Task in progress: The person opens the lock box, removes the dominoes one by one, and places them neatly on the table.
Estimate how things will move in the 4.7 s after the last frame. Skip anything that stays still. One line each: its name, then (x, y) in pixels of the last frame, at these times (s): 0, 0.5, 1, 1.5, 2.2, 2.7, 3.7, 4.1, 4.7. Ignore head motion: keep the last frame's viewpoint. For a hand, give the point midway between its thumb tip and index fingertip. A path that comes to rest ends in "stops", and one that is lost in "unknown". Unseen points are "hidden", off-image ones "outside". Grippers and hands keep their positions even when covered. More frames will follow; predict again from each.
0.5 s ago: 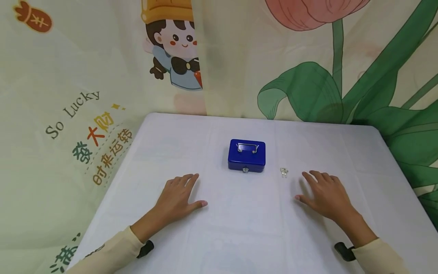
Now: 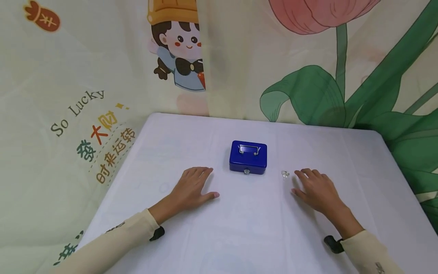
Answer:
left hand: (205, 181) (213, 167) (219, 155) (223, 154) stops
right hand: (282, 181) (275, 177) (273, 176) (270, 174) (269, 171) (269, 171) (269, 172) (269, 170) (269, 168)

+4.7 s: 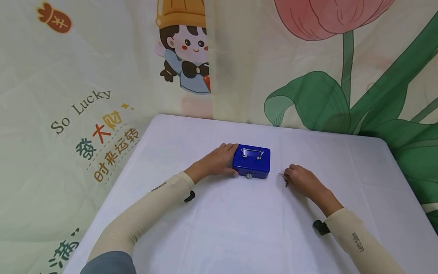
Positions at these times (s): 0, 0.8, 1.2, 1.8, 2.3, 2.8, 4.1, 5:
blue metal lock box: (251, 161) (251, 161) (251, 161) (251, 161) (251, 161) (250, 161) (251, 161) (247, 171)
small silver keys on a ring: (285, 177) (287, 179) (287, 180) (276, 184) (262, 185) (253, 182) (247, 188) (237, 198)
left hand: (227, 158) (228, 158) (228, 158) (227, 158) (227, 159) (227, 159) (227, 159) (223, 167)
right hand: (272, 176) (276, 177) (276, 179) (264, 181) (249, 183) (242, 183) (240, 185) (231, 196)

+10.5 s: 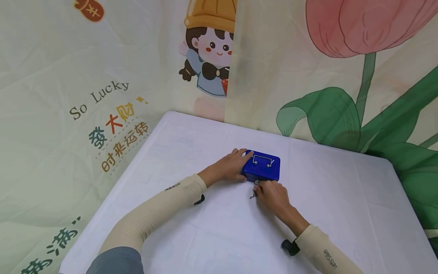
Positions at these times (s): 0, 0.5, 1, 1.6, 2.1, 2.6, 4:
right hand: (244, 189) (244, 189) (243, 189) (244, 189) (246, 190) (247, 190) (256, 177)

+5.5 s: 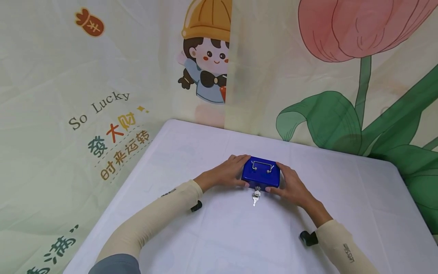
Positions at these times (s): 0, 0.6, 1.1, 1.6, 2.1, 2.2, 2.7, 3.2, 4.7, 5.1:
left hand: (238, 170) (238, 169) (238, 169) (238, 167) (239, 164) (239, 163) (239, 161) (240, 158) (239, 149) (239, 147)

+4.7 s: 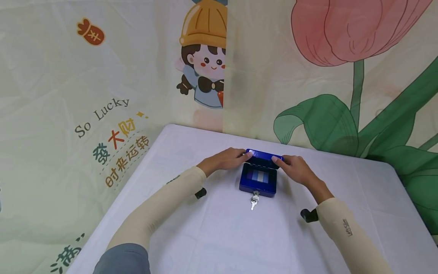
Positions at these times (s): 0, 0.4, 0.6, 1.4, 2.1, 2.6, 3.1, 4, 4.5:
left hand: (237, 152) (237, 150) (237, 149) (238, 147) (238, 146) (237, 147) (233, 158) (234, 176) (234, 179)
right hand: (263, 158) (264, 157) (265, 156) (268, 153) (268, 152) (269, 152) (269, 156) (260, 170) (247, 173)

